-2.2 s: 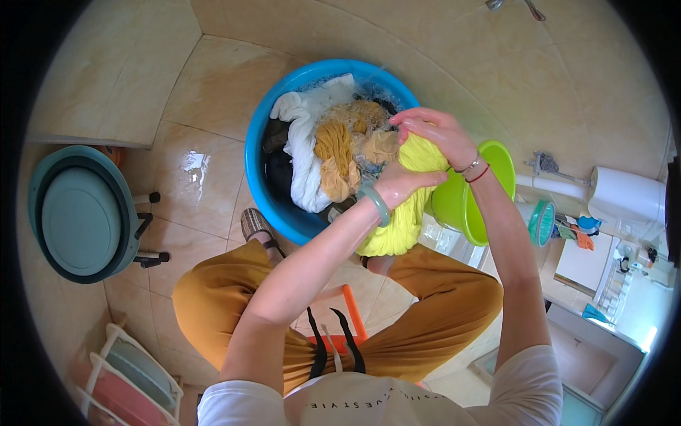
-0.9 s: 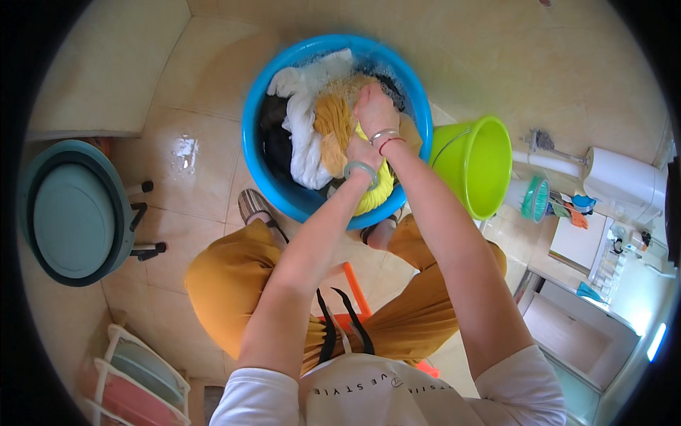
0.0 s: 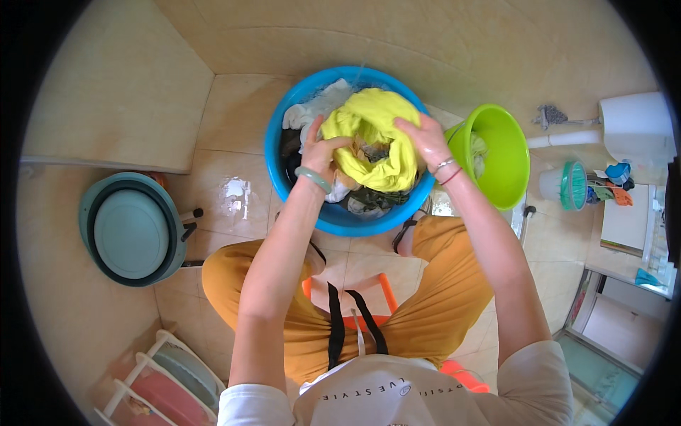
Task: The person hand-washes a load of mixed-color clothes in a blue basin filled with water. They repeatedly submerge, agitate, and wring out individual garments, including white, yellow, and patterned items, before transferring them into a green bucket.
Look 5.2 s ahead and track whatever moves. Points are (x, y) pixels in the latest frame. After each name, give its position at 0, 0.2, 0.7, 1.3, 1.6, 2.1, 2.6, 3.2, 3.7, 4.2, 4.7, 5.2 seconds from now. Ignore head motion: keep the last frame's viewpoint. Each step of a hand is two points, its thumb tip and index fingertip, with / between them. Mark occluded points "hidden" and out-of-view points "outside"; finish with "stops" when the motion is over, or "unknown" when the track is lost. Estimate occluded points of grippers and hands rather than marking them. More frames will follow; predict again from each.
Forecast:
bright yellow garment: (375, 122) (386, 131) (388, 150) (439, 123) (466, 140) (519, 143) (499, 168) (485, 159) stops
mustard and tan garment: (367, 138) (367, 138) (367, 138) (367, 138) (367, 138) (367, 138) (367, 138) (367, 138) (372, 143) (373, 142) (391, 129) (391, 101)
left hand: (348, 138)/(327, 116) (312, 145)/(317, 139) (359, 123)/(374, 124) (415, 87)/(426, 97) (473, 113)/(458, 95) (486, 102)/(506, 125) (506, 134)/(502, 145) (383, 112)/(384, 109) (330, 156)/(334, 134) (333, 156)/(333, 148) (392, 119)/(383, 111) (336, 83)/(333, 79)
right hand: (396, 119)/(394, 115) (436, 95)/(415, 91) (426, 121)/(419, 116) (460, 139)/(447, 116) (494, 130)/(479, 112) (548, 151)/(541, 137) (509, 165)/(504, 158) (407, 124)/(403, 120) (388, 178)/(386, 164) (384, 204)/(396, 175) (391, 148)/(399, 118) (414, 124)/(418, 112)

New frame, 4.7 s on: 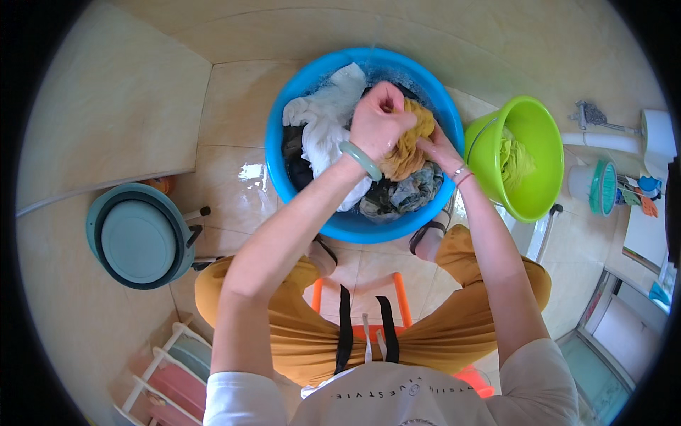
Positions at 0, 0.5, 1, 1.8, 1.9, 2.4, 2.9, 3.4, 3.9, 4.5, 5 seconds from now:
mustard and tan garment: (408, 138) (401, 108) (378, 118) (386, 123) (387, 120) (378, 118) (366, 122) (380, 125) (358, 126) (370, 130) (376, 130)
left hand: (410, 119)/(399, 110) (342, 72)/(338, 67) (367, 122)/(366, 103) (367, 119)/(366, 103) (376, 117)/(372, 97) (338, 79)/(379, 77) (346, 105)/(369, 95) (340, 103)/(346, 105) (361, 118)/(352, 115) (342, 86)/(361, 87) (351, 100)/(365, 101)
right hand: (411, 146)/(421, 109) (438, 120)/(443, 104) (370, 140)/(371, 105) (379, 123)/(383, 116) (382, 114)/(385, 108) (393, 131)/(383, 115) (336, 139)/(346, 116) (412, 108)/(422, 100) (372, 125)/(375, 106) (359, 156)/(354, 146) (345, 137)/(356, 129)

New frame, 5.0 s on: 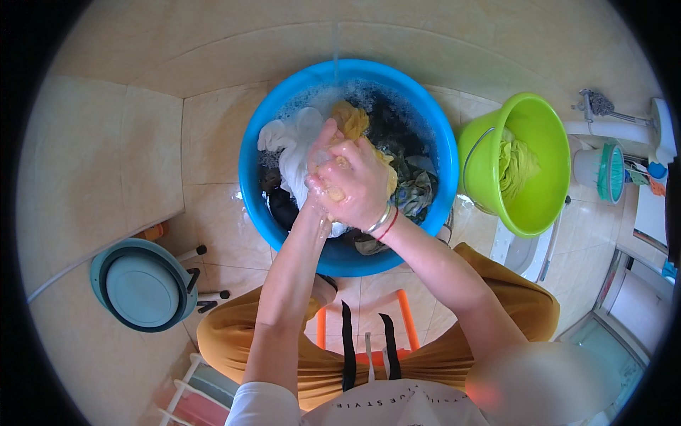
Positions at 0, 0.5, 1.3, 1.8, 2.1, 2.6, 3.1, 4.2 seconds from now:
mustard and tan garment: (356, 154) (366, 138) (355, 146) (361, 142) (364, 136) (381, 130) (383, 143) (371, 132)
left hand: (321, 129)/(337, 127) (348, 137)/(345, 124) (340, 144)/(335, 128) (344, 129)/(338, 117) (359, 138)/(344, 109) (373, 132)/(363, 106) (362, 145)/(358, 122) (349, 123)/(346, 96)
right hand: (316, 182)/(325, 173) (409, 110)/(410, 121) (367, 136)/(373, 119) (371, 143)/(374, 132) (384, 130)/(390, 118) (394, 127)/(396, 89) (396, 105)/(392, 88) unknown

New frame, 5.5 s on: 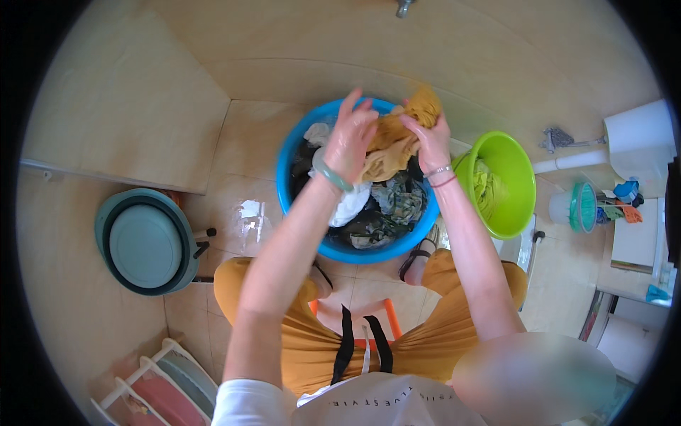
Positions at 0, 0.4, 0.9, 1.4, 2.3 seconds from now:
mustard and tan garment: (398, 136) (380, 169) (382, 184) (392, 167) (381, 184)
left hand: (370, 107)/(366, 98) (379, 158)/(393, 155) (380, 189)/(399, 183) (409, 198)/(407, 196) (368, 163)/(386, 161)
right hand: (402, 117)/(415, 100) (395, 196)/(399, 160) (395, 157)/(371, 150) (381, 149)/(376, 151) (371, 204)/(383, 175)

